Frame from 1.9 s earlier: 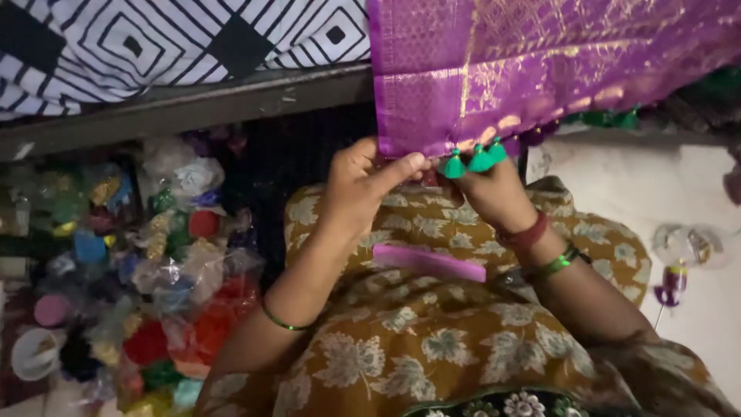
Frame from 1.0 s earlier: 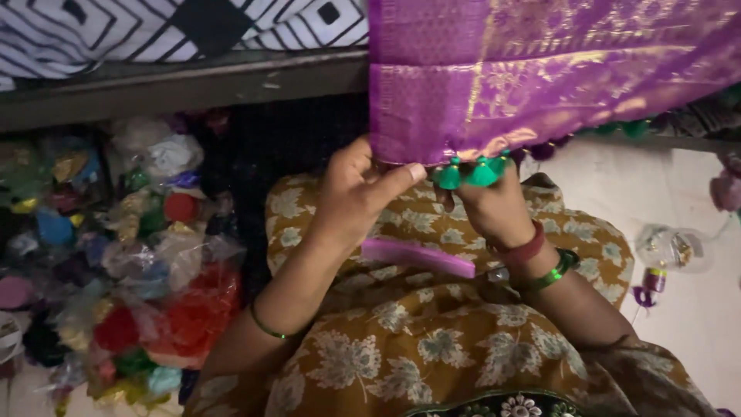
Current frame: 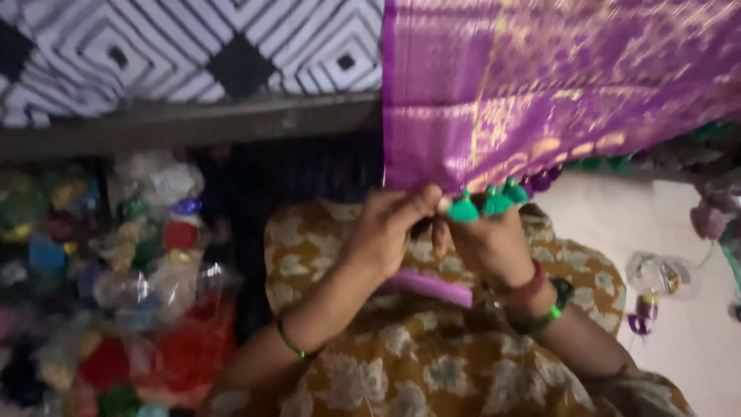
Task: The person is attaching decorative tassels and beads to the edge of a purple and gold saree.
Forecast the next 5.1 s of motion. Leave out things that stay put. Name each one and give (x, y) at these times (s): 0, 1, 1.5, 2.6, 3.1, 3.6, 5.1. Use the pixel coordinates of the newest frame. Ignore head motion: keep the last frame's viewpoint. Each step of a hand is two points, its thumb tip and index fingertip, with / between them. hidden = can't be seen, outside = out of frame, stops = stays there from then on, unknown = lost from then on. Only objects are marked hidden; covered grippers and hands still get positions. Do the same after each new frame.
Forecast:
purple and gold saree: (533, 83) (580, 51) (559, 63) (523, 82) (533, 74) (535, 69) (543, 69)
pink comb: (421, 286) (421, 286) (421, 286) (421, 286) (421, 286) (421, 286) (497, 242)
dark purple thread bundle: hidden (440, 191) (432, 207) (540, 130) (425, 191) hidden (409, 192)
left hand: (431, 187)/(444, 209) (432, 167)/(448, 169) (433, 174)/(452, 176) (434, 175)/(443, 184) (423, 181)/(433, 176) (407, 178)/(410, 162) (429, 158)/(433, 157)
right hand: (441, 196)/(439, 189) (486, 154)/(496, 153) (495, 144)/(505, 137) unknown

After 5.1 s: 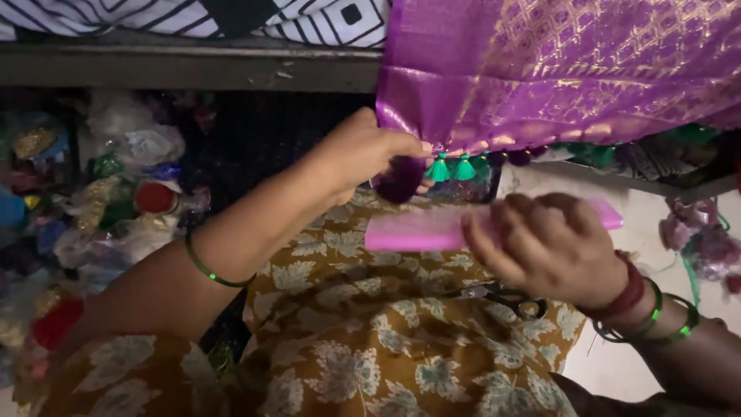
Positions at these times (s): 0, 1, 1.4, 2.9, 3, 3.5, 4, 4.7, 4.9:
pink comb: (486, 226) (395, 290) (403, 268) stops
dark purple thread bundle: (399, 181) (410, 202) (416, 202) hidden hidden hidden hidden (403, 228) (399, 225)
thin gold thread: hidden hidden hidden outside outside hidden hidden hidden (426, 224)
left hand: (422, 148)/(426, 148) (423, 179)/(418, 191) (415, 202)/(421, 206) (417, 181)/(422, 172) (417, 181)/(422, 173) (429, 182)/(435, 183) (400, 162)/(408, 165) (424, 177)/(435, 181) (424, 171)/(436, 178)
right hand: (478, 227)/(481, 200) (437, 292)/(427, 269) (434, 164)/(418, 168) outside outside (451, 210)/(442, 200) (691, 269)/(690, 278) (422, 238)/(417, 203) (420, 234)/(436, 198)

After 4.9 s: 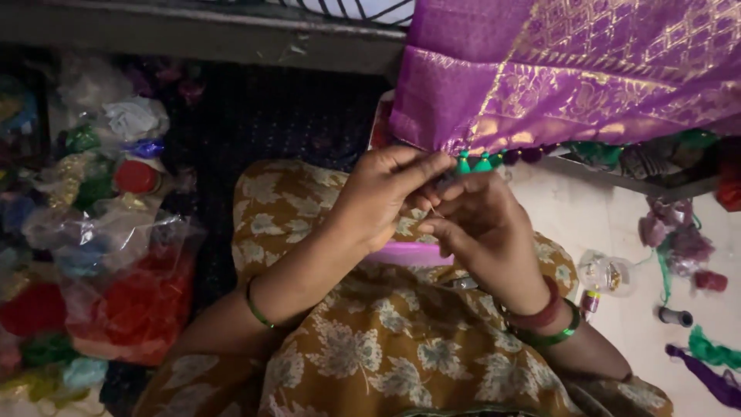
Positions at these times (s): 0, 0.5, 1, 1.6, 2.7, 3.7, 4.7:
purple and gold saree: (556, 72) (590, 59) (605, 57) (582, 61) (580, 67) (602, 56) (574, 65)
dark purple thread bundle: (406, 213) (398, 207) (408, 126) hidden (398, 206) hidden (412, 180)
left hand: (437, 159)/(447, 167) (449, 178)/(453, 171) (427, 157)/(426, 145) (425, 168)/(427, 163) (421, 174)/(423, 165) (427, 166)/(425, 154) (411, 144)/(407, 151)
right hand: (431, 224)/(450, 187) (477, 137)/(478, 134) (434, 116)/(430, 109) (463, 167)/(465, 155) (467, 170)/(466, 153) (448, 156)/(451, 153) (442, 157)/(439, 158)

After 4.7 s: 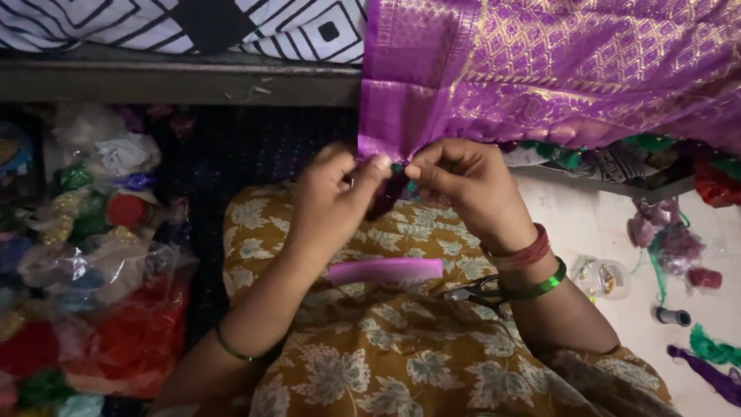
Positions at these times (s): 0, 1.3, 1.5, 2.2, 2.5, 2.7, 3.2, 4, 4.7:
purple and gold saree: (533, 72) (540, 70) (545, 70) (538, 72) (523, 73) (521, 73) (517, 76) (539, 72) (538, 74)
dark purple thread bundle: (388, 195) hidden hidden (398, 207) (404, 200) (408, 195) (406, 193) (404, 190) (391, 193)
thin gold thread: hidden hidden (416, 188) (412, 180) (410, 177) (411, 176) hidden hidden (402, 177)
left hand: (383, 160)/(382, 167) (404, 192)/(400, 188) (407, 194)/(407, 183) (393, 187)/(390, 189) (402, 184)/(397, 180) (401, 184)/(400, 183) (398, 198)/(397, 192) (396, 183)/(409, 157) (381, 172)/(374, 172)
right hand: (415, 170)/(413, 171) (412, 177)/(424, 171) (430, 202)/(424, 192) (413, 189)/(396, 166) (426, 175)/(426, 161) (430, 176)/(431, 168) (432, 146)/(435, 144) (425, 194)/(429, 180) (445, 191)/(419, 175)

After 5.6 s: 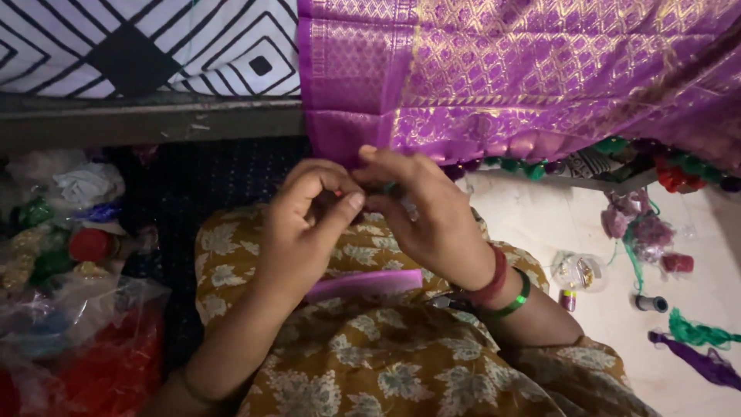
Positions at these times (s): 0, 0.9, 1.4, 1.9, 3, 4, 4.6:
purple and gold saree: (486, 79) (478, 83) (475, 84) (477, 80) (474, 68) (474, 68) (459, 55)
black-handled scissors: (461, 302) (461, 302) (461, 302) (461, 302) (457, 302) (423, 245) (455, 227)
dark purple thread bundle: hidden hidden (364, 213) (361, 195) (345, 156) (330, 165) hidden
thin gold thread: hidden (382, 198) (370, 186) (367, 208) hidden (324, 169) hidden
left hand: (359, 197)/(353, 195) (376, 206)/(372, 201) (336, 175)/(338, 180) (359, 215)/(358, 212) (347, 173)/(342, 176) (314, 180)/(309, 184) (323, 130)/(332, 116)
right hand: (378, 196)/(372, 150) (394, 203)/(389, 194) (399, 189)/(411, 184) (382, 233)/(370, 222) (489, 326)/(478, 293) (452, 291)/(452, 274) (482, 273)/(484, 260)

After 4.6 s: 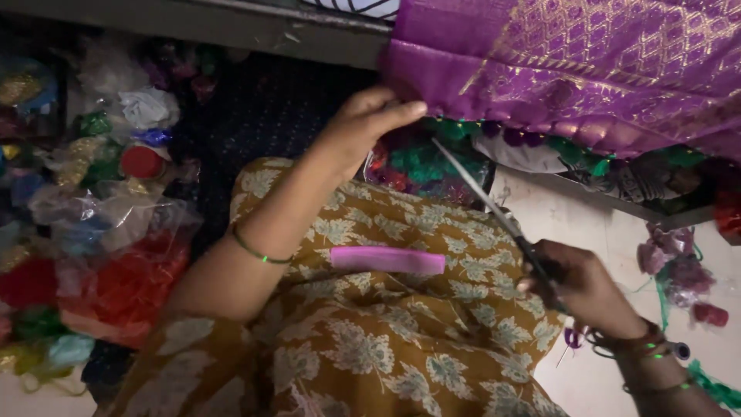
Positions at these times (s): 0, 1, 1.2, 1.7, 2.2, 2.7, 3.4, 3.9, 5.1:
purple and gold saree: (556, 67) (584, 86) (584, 86) (584, 86) (584, 86) (562, 89) (544, 114) (542, 121) (539, 114)
black-handled scissors: (516, 234) (500, 179) (513, 191) (496, 301) (513, 269) stops
dark purple thread bundle: hidden (414, 179) (411, 167) (423, 183) (478, 196) (471, 207) (438, 215) (445, 213) hidden
left hand: (414, 108)/(423, 97) (426, 159)/(434, 162) (429, 159)/(432, 164) (419, 180)/(427, 188) (452, 200)/(461, 203) (436, 161)/(434, 179) (414, 163)/(430, 165) (437, 177)/(440, 162) (432, 187)/(437, 171)
right hand: (523, 288)/(527, 276) (520, 241)/(544, 215) (527, 246)/(539, 231) (512, 327)/(505, 318) (500, 190)/(474, 184) (492, 184)/(501, 157) (455, 204)/(453, 195) (456, 187)/(449, 189) (451, 198)/(440, 188)

